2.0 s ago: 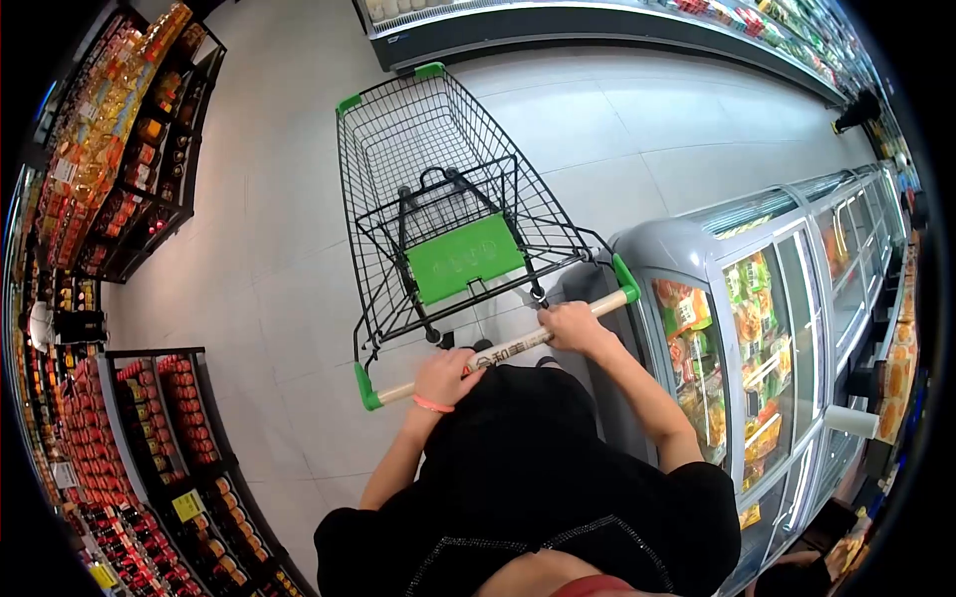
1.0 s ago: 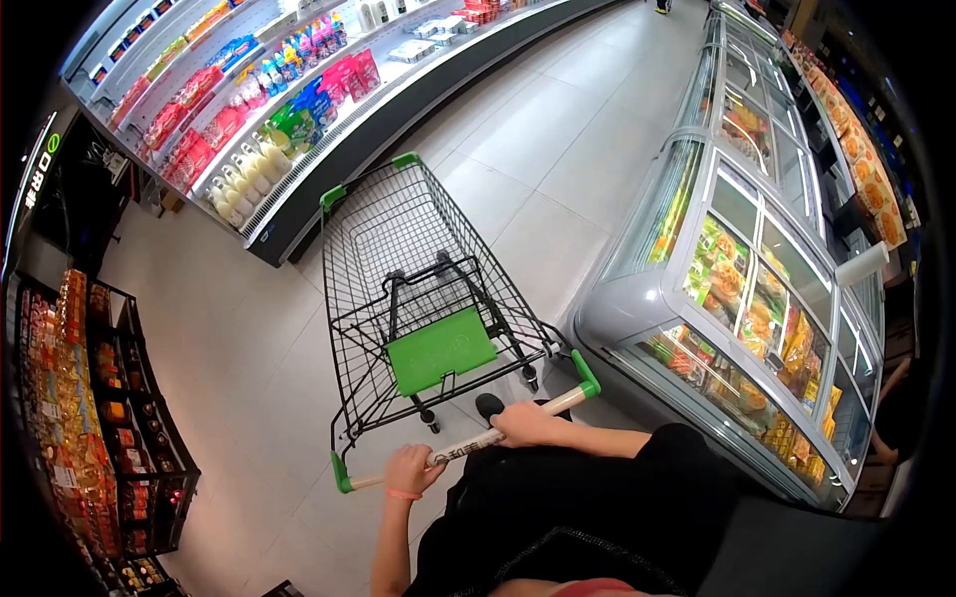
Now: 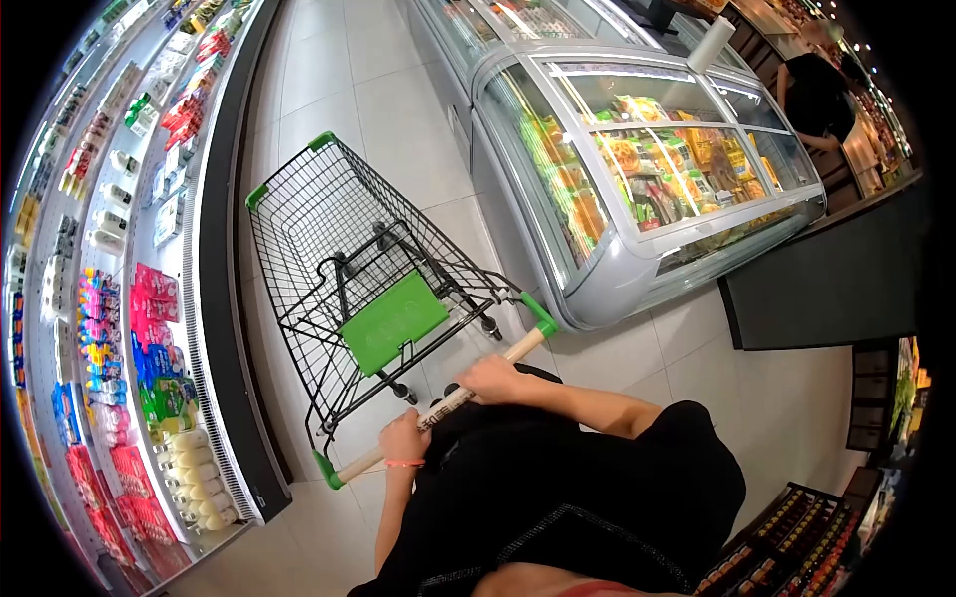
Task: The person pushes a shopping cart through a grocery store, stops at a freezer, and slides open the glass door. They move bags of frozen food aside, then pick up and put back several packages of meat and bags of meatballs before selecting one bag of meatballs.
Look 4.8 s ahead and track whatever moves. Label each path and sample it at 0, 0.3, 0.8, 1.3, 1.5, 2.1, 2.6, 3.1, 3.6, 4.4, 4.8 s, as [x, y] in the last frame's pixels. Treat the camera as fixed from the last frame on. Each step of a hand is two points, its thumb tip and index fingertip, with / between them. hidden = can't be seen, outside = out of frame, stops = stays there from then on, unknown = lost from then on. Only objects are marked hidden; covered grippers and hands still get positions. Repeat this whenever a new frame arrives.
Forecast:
black shopping cart with green trim: [370, 284] [371, 223] [367, 136] [363, 81] [359, 68] [349, 32] [348, 14] [353, 4] [357, 6] stops
left hand: [427, 426]/[415, 423] [406, 341]/[393, 336] [368, 192]/[359, 191] [352, 103]/[347, 101] [343, 80]/[339, 79] [343, 29]/[339, 28] [344, 8]/[340, 8] outside [356, 1]/[352, 2] outside outside
right hand: [474, 394]/[473, 383] [453, 307]/[452, 297] [411, 173]/[413, 164] [388, 91]/[390, 84] [375, 75]/[378, 69] [368, 20]/[368, 18] [365, 2]/outside outside outside outside outside

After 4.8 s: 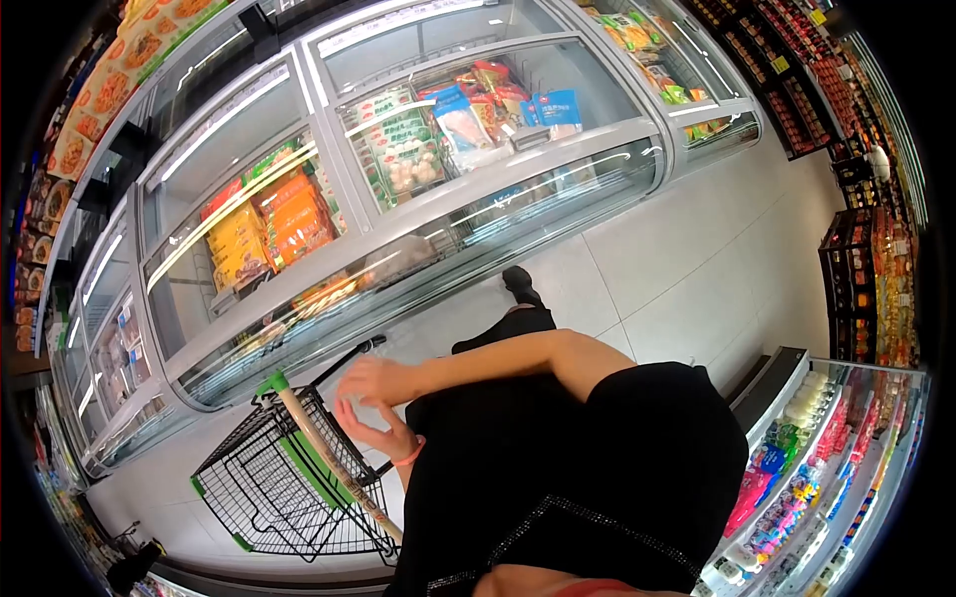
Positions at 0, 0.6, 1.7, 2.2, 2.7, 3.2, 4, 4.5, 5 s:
sliding glass freezer door: [481, 127] [491, 122] [453, 61] [455, 64] [452, 74] stops
blue and clear fish fillet bag: [557, 119] [557, 119] [557, 119] [557, 119] [558, 116] [559, 109] [481, 60] [456, 80] [453, 90]
left hand: [377, 404]/[346, 401] [530, 146]/[527, 130] [476, 46]/[467, 49] [468, 32]/[461, 31] [539, 119]/[536, 120] [548, 137]/[545, 141] [458, 98]/[457, 101] [452, 112]/[448, 114] [459, 119]/[454, 118]
right hand: [365, 405]/[346, 395] [548, 134]/[544, 122] [482, 45]/[482, 43] [491, 25]/[491, 23] [569, 90]/[565, 92] [581, 86]/[577, 85] [486, 56]/[487, 56] [463, 73]/[464, 72] [461, 99]/[464, 90]

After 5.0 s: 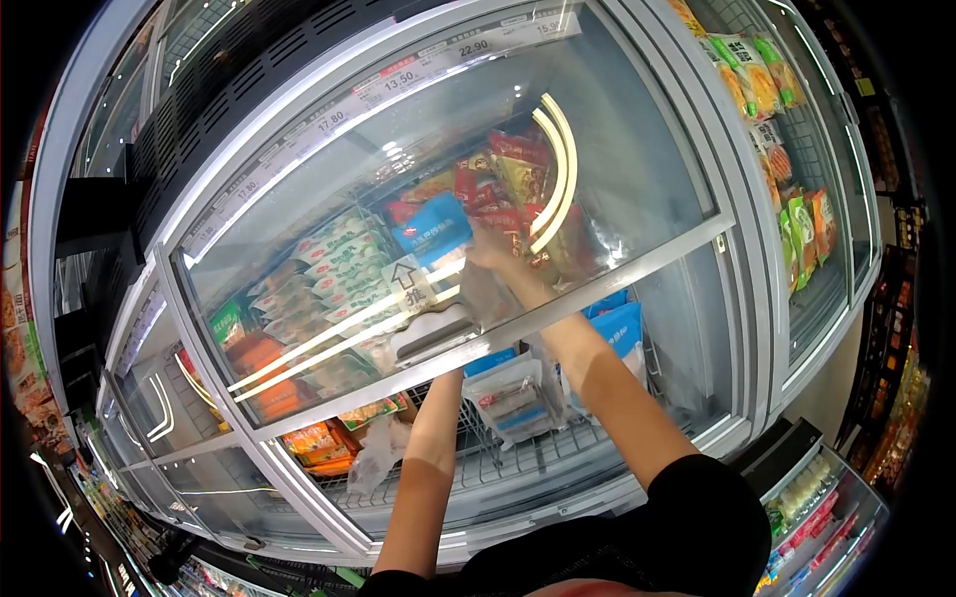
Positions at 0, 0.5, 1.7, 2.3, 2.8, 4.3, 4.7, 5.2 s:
blue and clear fish fillet bag: [611, 357] [603, 371] [447, 299] [437, 281] [442, 284] hidden hidden hidden
blue and clear fish fillet bag: hidden hidden [588, 379] [588, 379] [582, 371] [444, 272] [453, 261] [452, 261]
left hand: [460, 308]/[453, 301] [564, 371]/[561, 365] [431, 316]/[425, 311] [453, 328]/[446, 321] [519, 346]/[517, 342] [441, 304]/[433, 294] [449, 304]/[438, 292] [430, 307]/[418, 292]
right hand: [464, 246]/[470, 217] [621, 317]/[615, 312] [477, 252]/[481, 240] [450, 232]/[445, 225] [597, 311]/[589, 300] [477, 264]/[474, 246] [476, 288]/[472, 274] [431, 331]/[426, 319]

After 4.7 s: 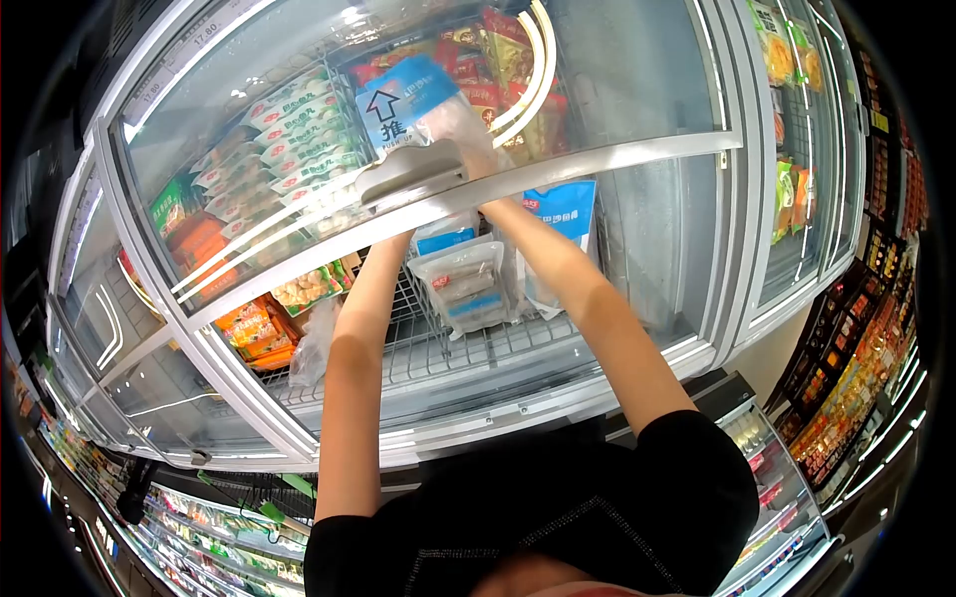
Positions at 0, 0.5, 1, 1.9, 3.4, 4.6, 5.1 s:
blue and clear fish fillet bag: [557, 246] [557, 246] [557, 246] [553, 246] [410, 132] [402, 143] [402, 143]
clear bag of frozen shrimp: hidden hidden hidden hidden [544, 252] [559, 284] [550, 253]
left hand: [413, 171]/[402, 158] [391, 173]/[380, 157] [431, 202]/[420, 179] [516, 273]/[507, 272] [424, 231]/[425, 224] [508, 314]/[510, 309] [517, 300]/[514, 296]
right hand: [445, 157]/[443, 141] [389, 201]/[384, 188] [432, 136]/[440, 122] [594, 189]/[584, 184] [500, 151]/[495, 146] [619, 268]/[610, 265] [533, 168]/[523, 162]

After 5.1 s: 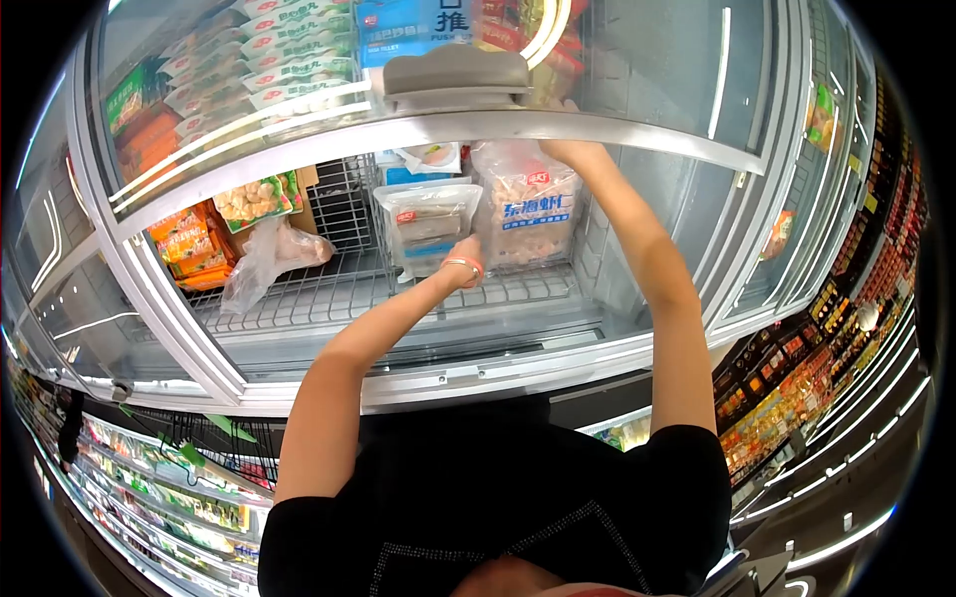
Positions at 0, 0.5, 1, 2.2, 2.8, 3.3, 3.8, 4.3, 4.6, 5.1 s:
clear bag of frozen shrimp: [520, 176] [520, 176] [520, 190] [499, 196] hidden hidden hidden hidden hidden hidden
clear package of fish pieces with blue label: [427, 230] [427, 230] [427, 230] [427, 230] [427, 230] [427, 230] [428, 246] [426, 250] [430, 254] [422, 255]
clear package of fish pieces with blue label: [424, 189] [424, 189] [424, 189] [424, 189] [424, 189] [424, 189] [424, 189] [414, 211] [422, 237] [408, 223]
left hand: [480, 253]/[477, 248] [484, 258]/[484, 237] [485, 153]/[483, 140] [486, 193]/[485, 197] [492, 183]/[496, 181] [389, 195]/[396, 188] [389, 218]/[391, 216] [378, 236]/[379, 235] [402, 254]/[386, 248] [385, 253]/[385, 244]
right hand: [540, 122]/[530, 114] [558, 184]/[556, 182] [573, 198]/[570, 201] [517, 137]/[516, 132] [509, 149]/[508, 144] [474, 171]/[474, 167] [447, 218]/[455, 216] [433, 195]/[437, 197] [446, 223]/[446, 226] [443, 196]/[439, 192]

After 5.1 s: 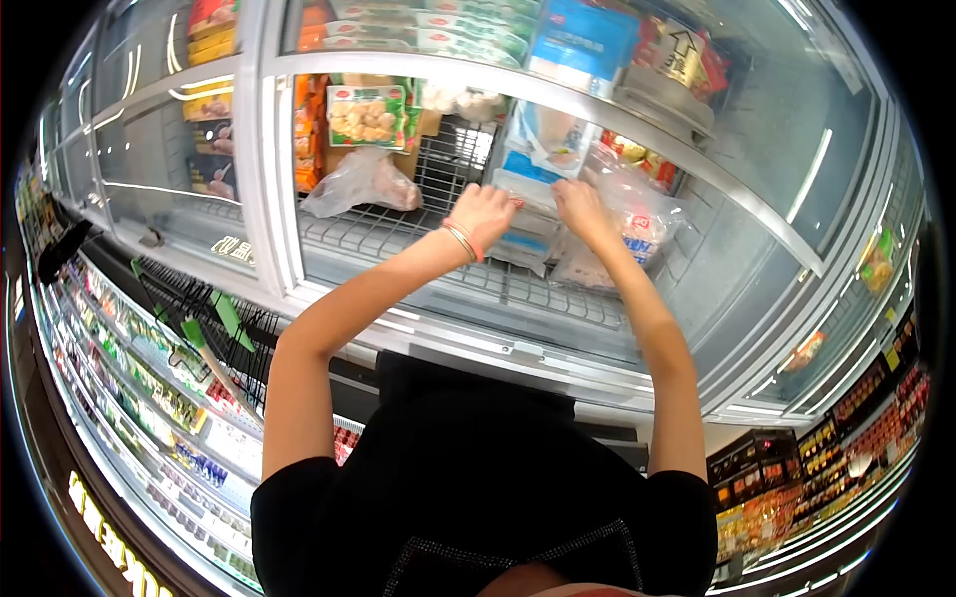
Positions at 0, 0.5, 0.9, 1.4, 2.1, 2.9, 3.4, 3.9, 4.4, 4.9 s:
black shopping cart with green trim: [202, 321] [202, 321] [202, 321] [202, 321] [202, 321] [197, 338] [178, 320] [150, 304] [126, 285] [113, 274]
sliding glass freezer door: [605, 37] [605, 37] [589, 86] [542, 258] [512, 200] stops
clear package of fish pieces with blue label: [523, 236] [478, 353] hidden hidden hidden hidden hidden hidden hidden hidden
left hand: [496, 218]/[499, 211] [524, 214]/[532, 140] [589, 233]/[624, 191] [514, 384]/[522, 382] [422, 437]/[404, 442] [242, 405]/[236, 402] [215, 381]/[213, 383] [172, 355]/[171, 360] [139, 329]/[139, 335] [122, 312]/[122, 317]
right hand: [560, 194]/[557, 189] [699, 190]/[736, 159] [612, 239]/[644, 203] [514, 391]/[526, 399] [503, 415]/[510, 426] [228, 377]/[221, 375] [200, 357]/[196, 356] [158, 337]/[156, 336] [126, 313]/[124, 313] [111, 299]/[110, 297]

